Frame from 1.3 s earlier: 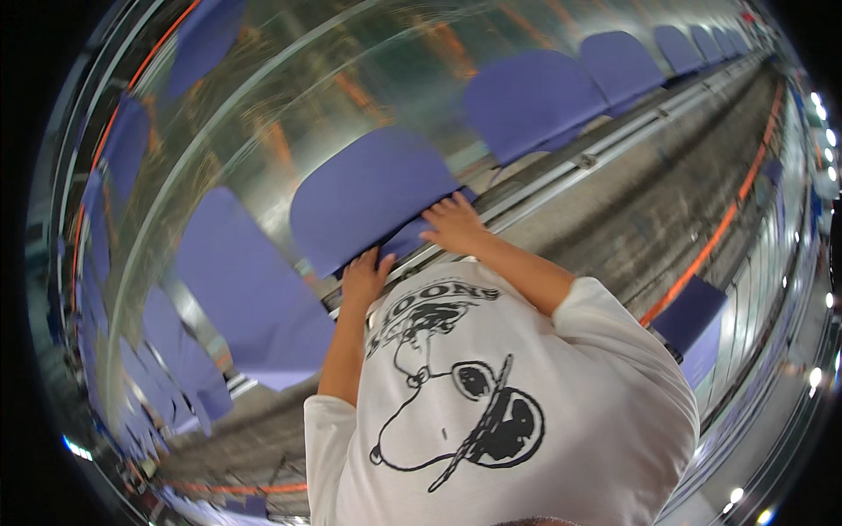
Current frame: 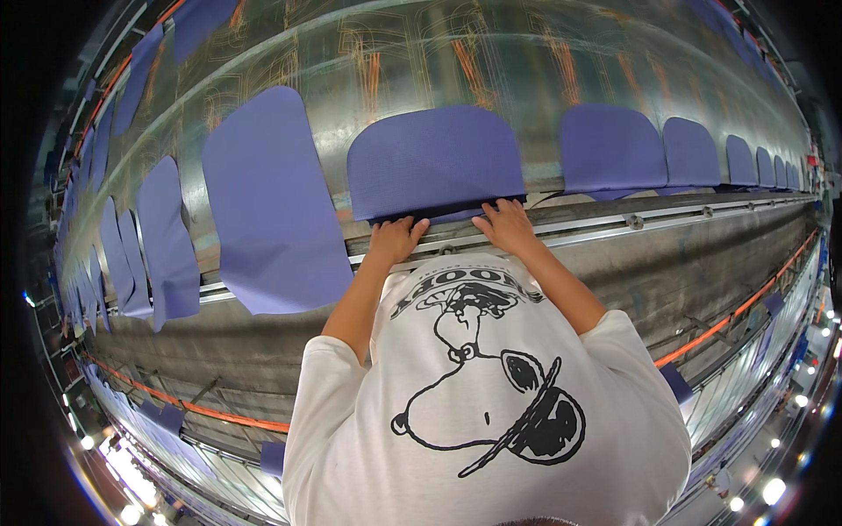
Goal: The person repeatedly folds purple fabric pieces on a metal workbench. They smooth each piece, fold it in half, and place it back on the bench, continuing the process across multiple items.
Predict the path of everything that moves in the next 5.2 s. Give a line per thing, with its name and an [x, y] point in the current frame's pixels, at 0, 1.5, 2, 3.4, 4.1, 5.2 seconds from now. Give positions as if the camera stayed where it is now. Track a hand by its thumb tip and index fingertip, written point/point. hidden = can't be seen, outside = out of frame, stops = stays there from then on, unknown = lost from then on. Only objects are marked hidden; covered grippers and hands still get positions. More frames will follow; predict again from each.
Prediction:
purple fabric piece: [272, 204] [268, 215] [258, 245] [259, 233] [252, 231] [250, 229]
left hand: [427, 225]/[408, 225] [229, 245]/[229, 246] [230, 295]/[224, 286] [223, 244]/[226, 246] stops
right hand: [476, 221]/[484, 204] [340, 233]/[360, 222] [365, 279]/[379, 278] [333, 194]/[340, 199] [332, 206]/[336, 209] [327, 212]/[337, 214]

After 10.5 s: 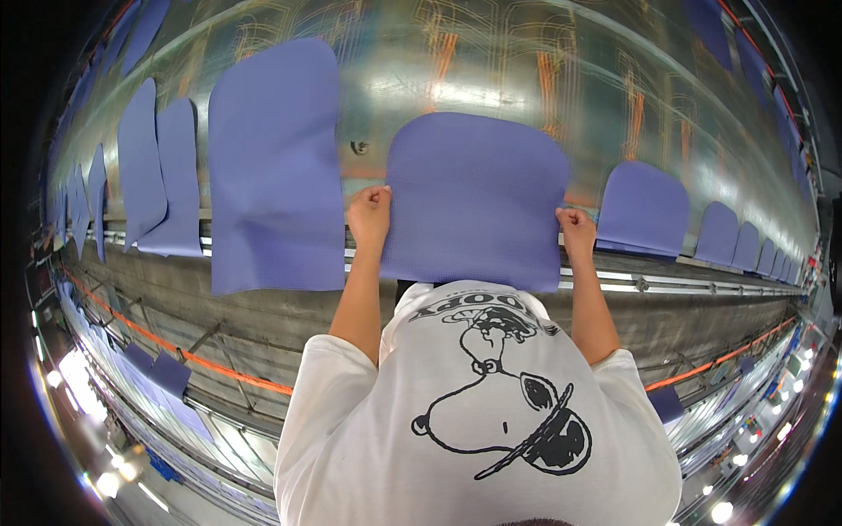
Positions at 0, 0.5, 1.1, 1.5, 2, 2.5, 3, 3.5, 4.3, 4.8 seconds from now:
purple fabric piece: [476, 201] [473, 201] [472, 203] [475, 202] [472, 196] [478, 176] stops
purple fabric piece: [276, 171] [276, 171] [276, 171] [276, 171] [276, 171] [276, 171] [276, 171] [272, 177] [281, 194] [274, 210]
left hand: [386, 188]/[381, 193] [385, 188]/[377, 190] [449, 162]/[452, 137] [433, 203]/[417, 154] [422, 210]/[419, 161] [419, 239]/[406, 214] [347, 271]/[343, 264] [221, 269]/[242, 261] [220, 229]/[217, 224] [215, 223]/[221, 221]
right hand: [558, 210]/[562, 216] [556, 209]/[560, 215] [452, 182]/[455, 147] [512, 200]/[534, 167] [517, 208]/[535, 179] [520, 269]/[532, 245] [443, 271]/[439, 254] [345, 210]/[353, 208] [363, 194]/[382, 193] [357, 222]/[360, 219]

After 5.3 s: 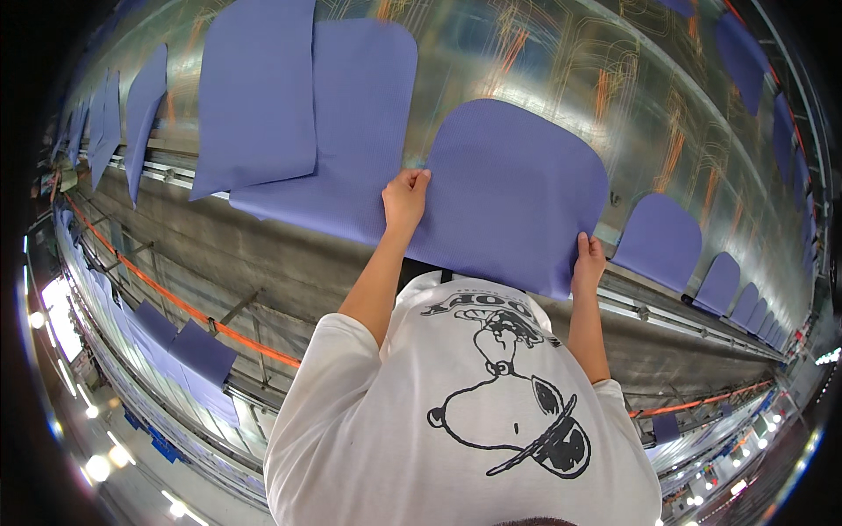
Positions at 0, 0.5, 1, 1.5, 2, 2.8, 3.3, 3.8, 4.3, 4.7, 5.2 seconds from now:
left hand: [426, 171]/[420, 176] [425, 168]/[421, 175] [422, 170]/[415, 177] [417, 172]/[412, 179] [408, 194]/[405, 200] [431, 166]/[423, 170] [429, 166]/[423, 171] [428, 166]/[420, 170] [422, 169]/[415, 174] stops
right hand: [583, 234]/[580, 234] [582, 232]/[578, 232] [587, 226]/[587, 226] [579, 228]/[597, 232] [580, 255]/[579, 252] [586, 222]/[581, 228] [583, 222]/[579, 228] [586, 227]/[585, 229] [582, 231]/[579, 234] stops

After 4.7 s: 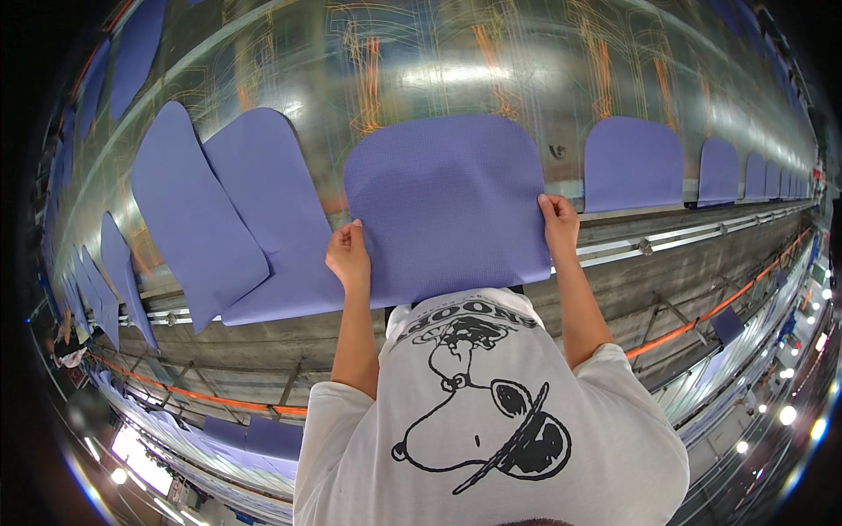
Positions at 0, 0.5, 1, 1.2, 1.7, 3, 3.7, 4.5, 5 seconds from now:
purple fabric piece: [447, 205] [449, 208] [446, 205] [447, 203] [451, 200] [453, 204] [442, 187] [433, 209] [424, 213]
left hand: [356, 221]/[354, 228] [355, 221]/[353, 228] [355, 220]/[353, 225] [357, 219]/[355, 224] [361, 217]/[357, 219] [422, 197]/[400, 159] [445, 214]/[432, 167] [426, 288]/[414, 257] [413, 276]/[396, 248]
right hand: [542, 196]/[542, 200] [536, 196]/[539, 200] [536, 193]/[542, 198] [538, 191]/[545, 198] [541, 189]/[548, 197] [488, 179]/[488, 138] [494, 210]/[489, 168] [502, 257]/[502, 221] [485, 274]/[484, 253]

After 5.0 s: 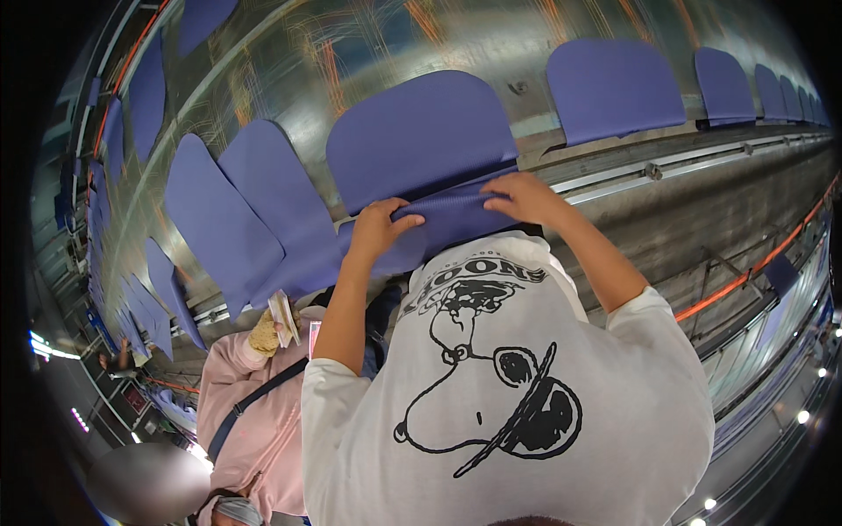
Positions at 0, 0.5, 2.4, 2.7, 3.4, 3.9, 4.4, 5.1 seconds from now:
purple fabric piece: [424, 164] [425, 160] [430, 131] stops
purple fabric piece: [282, 204] [282, 204] [282, 204] [282, 204] [326, 186] [314, 184] [320, 186] [302, 212]
purple fabric piece: [218, 221] [218, 221] [218, 221] [218, 221] [218, 221] [234, 211] [241, 203] [220, 250]
left hand: [423, 222]/[405, 202] [397, 196]/[389, 180] [414, 267]/[412, 246] [358, 279]/[351, 256] [306, 240]/[303, 234] [232, 278]/[229, 292] [229, 266]/[234, 273] [197, 288]/[195, 290]
right hand: [489, 209]/[487, 190] [466, 206]/[460, 179] [390, 212]/[389, 204] [353, 229]/[357, 230] [385, 187]/[394, 194] [369, 186]/[372, 191] [390, 202]/[397, 200] [380, 232]/[389, 228]

